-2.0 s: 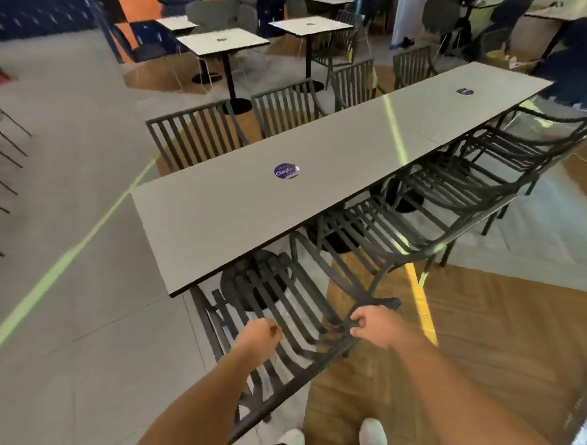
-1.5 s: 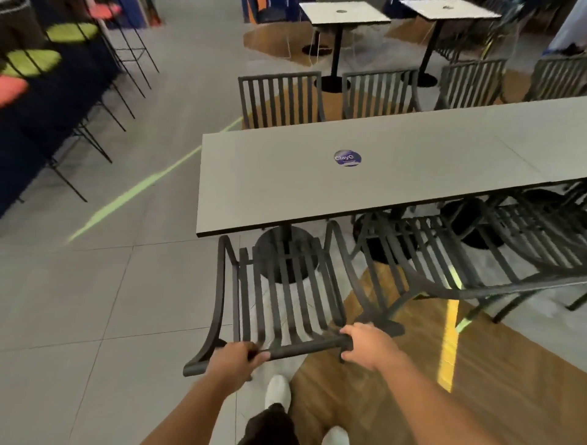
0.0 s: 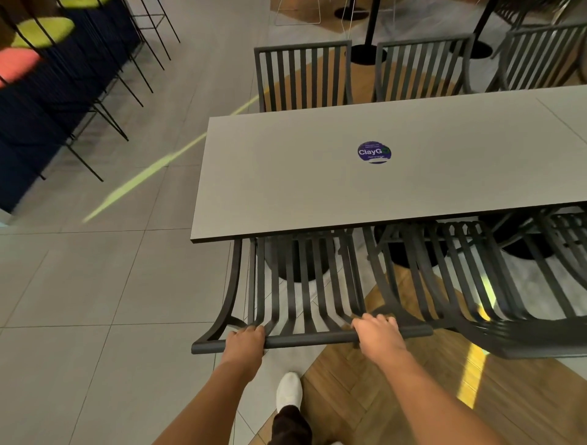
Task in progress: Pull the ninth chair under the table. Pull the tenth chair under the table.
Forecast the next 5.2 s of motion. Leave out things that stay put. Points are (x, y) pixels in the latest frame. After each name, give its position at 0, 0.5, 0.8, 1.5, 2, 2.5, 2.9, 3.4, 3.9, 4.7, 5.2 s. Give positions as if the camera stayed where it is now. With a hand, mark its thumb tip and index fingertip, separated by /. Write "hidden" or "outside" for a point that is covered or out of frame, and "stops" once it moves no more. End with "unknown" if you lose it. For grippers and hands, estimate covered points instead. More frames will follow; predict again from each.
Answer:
dark slatted armchair: (472, 284) (472, 284) (472, 284) (472, 284) (472, 284) (472, 284) (487, 297) (501, 295) (495, 277) (497, 273) (504, 266)
left hand: (253, 345)/(262, 327) (254, 348)/(262, 331) (286, 351)/(272, 340) (442, 312)/(433, 316) (580, 333)/(563, 336) outside/(553, 336) (566, 355)/(555, 350) (583, 357)/(577, 349) (571, 317)/(567, 318) (572, 311)/(566, 309) outside
right hand: (365, 336)/(354, 324) (366, 335)/(355, 323) (351, 344)/(354, 323) (544, 331)/(541, 326) outside outside outside outside outside outside outside

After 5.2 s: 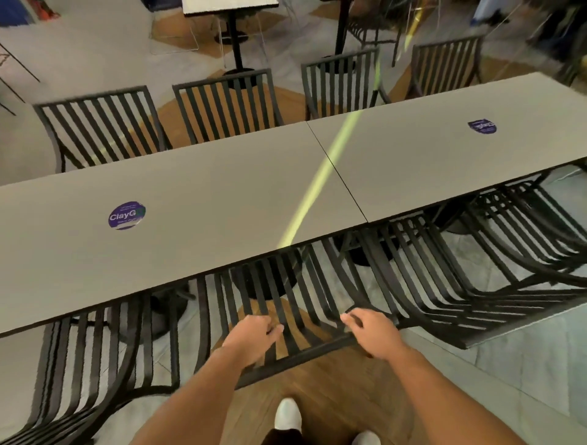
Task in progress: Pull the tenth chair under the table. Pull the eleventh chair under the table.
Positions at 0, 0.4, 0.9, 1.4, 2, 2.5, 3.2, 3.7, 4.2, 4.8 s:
dark slatted armchair: (431, 275) (431, 275) (431, 275) (431, 275) (431, 278) (437, 267) (435, 262) (439, 265) (449, 249) (449, 249)
left hand: (282, 324)/(275, 332) (366, 302)/(359, 308) (496, 321)/(478, 320) (511, 312)/(497, 319) (492, 330)/(487, 326) (501, 305)/(494, 300) (491, 291)/(483, 283) (523, 295)/(497, 292) (577, 235)/(563, 242) outside
right hand: (343, 315)/(345, 321) (452, 310)/(450, 316) (559, 321)/(552, 319) (571, 315)/(562, 301) (572, 307)/(552, 294) (575, 281)/(557, 274) (558, 261)/(538, 255) (570, 270)/(547, 255) outside outside

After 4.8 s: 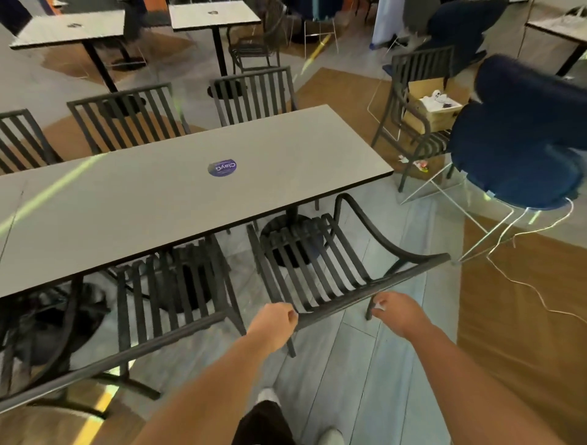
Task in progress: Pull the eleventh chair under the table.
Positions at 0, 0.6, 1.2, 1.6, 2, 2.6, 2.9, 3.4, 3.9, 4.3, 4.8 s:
dark slatted armchair: (321, 271) (321, 271) (330, 270) (336, 257) (338, 243) (343, 234) (353, 229) stops
left hand: (291, 312)/(289, 325) (323, 291)/(322, 299) (335, 310)/(332, 302) (337, 297)/(338, 291) (334, 278)/(337, 271) (341, 274)/(339, 269) (368, 244)/(354, 261) (396, 188)/(392, 196) (414, 149)/(413, 159) (377, 118)/(377, 127) (343, 80)/(346, 88)
right hand: (374, 311)/(375, 302) (393, 288)/(392, 272) (404, 281)/(401, 272) (408, 268)/(405, 262) (401, 250)/(398, 245) (399, 246)/(396, 242) (398, 232)/(395, 232) (430, 179)/(427, 182) (446, 141)/(446, 144) (403, 105)/(404, 108) (367, 70)/(370, 71)

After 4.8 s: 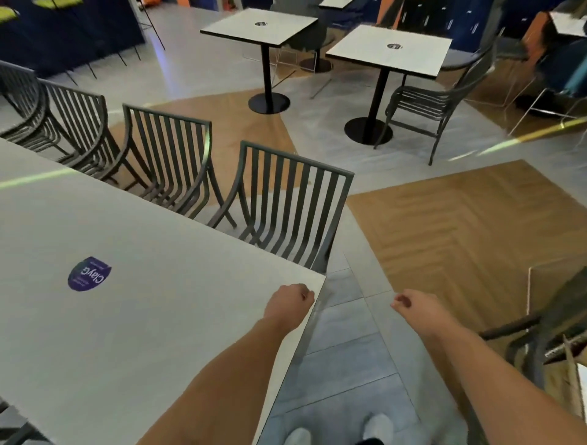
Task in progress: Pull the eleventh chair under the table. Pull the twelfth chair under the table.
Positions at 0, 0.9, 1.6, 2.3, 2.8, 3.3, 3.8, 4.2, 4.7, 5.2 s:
dark slatted armchair: (284, 211) (284, 211) (284, 211) (284, 211) (284, 211) (279, 208) (269, 218) (261, 234) (261, 245) (263, 243)
left hand: (310, 292)/(304, 308) (333, 167)/(334, 177) (305, 153)/(310, 160) (311, 157)/(315, 160) (307, 158)/(308, 162) (321, 169)/(314, 177) (316, 174)/(304, 182) (307, 181)/(296, 190) (302, 188)/(293, 196) (282, 166)/(287, 186)
right hand: (393, 303)/(397, 309) (362, 146)/(363, 150) (312, 114)/(312, 119) (289, 125)/(286, 130) (280, 138)/(272, 145) (277, 145)/(269, 153) (269, 147)/(264, 156) (257, 156)/(251, 166) (253, 162)/(249, 170) (254, 159)/(248, 170)

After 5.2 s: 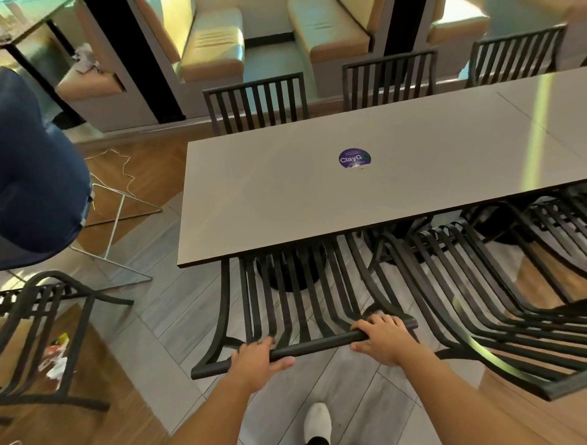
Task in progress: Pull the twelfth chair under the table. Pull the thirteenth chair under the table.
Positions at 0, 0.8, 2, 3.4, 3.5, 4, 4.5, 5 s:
dark slatted armchair: (298, 307) (276, 293) stops
dark slatted armchair: (477, 294) (477, 294) (495, 300) (472, 268) (470, 267) (467, 264) (459, 257) (459, 257)
left hand: (296, 356)/(278, 343) (481, 340)/(469, 356) outside (544, 308)/(541, 301) (539, 303)/(534, 296) (539, 298)/(532, 291) outside outside
right hand: (352, 343)/(351, 327) outside outside outside outside outside outside outside

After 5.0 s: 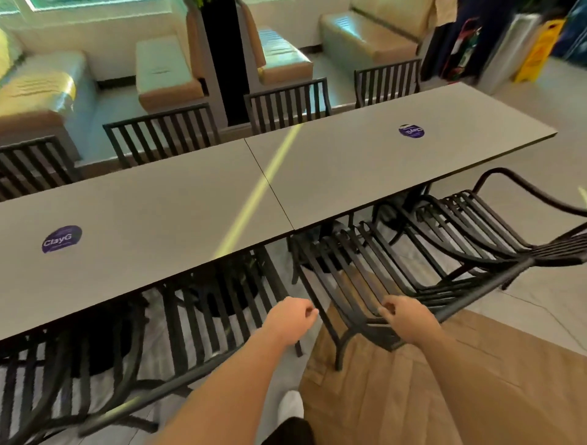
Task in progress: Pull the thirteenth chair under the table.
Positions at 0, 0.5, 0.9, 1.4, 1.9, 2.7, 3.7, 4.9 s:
dark slatted armchair: (381, 280) (381, 280) (381, 280) (383, 284) (386, 280) (375, 256) stops
left hand: (316, 308)/(312, 315) (351, 269)/(347, 276) (402, 279)/(399, 290) (437, 323)/(427, 316) (421, 313)/(420, 307) (405, 282)/(406, 275) (512, 218)/(498, 222) outside
right hand: (379, 309)/(381, 309) (413, 277)/(413, 279) (460, 275)/(461, 277) (485, 300)/(482, 290) (483, 296)/(475, 280) (461, 260)/(449, 240) (546, 217)/(551, 223) outside

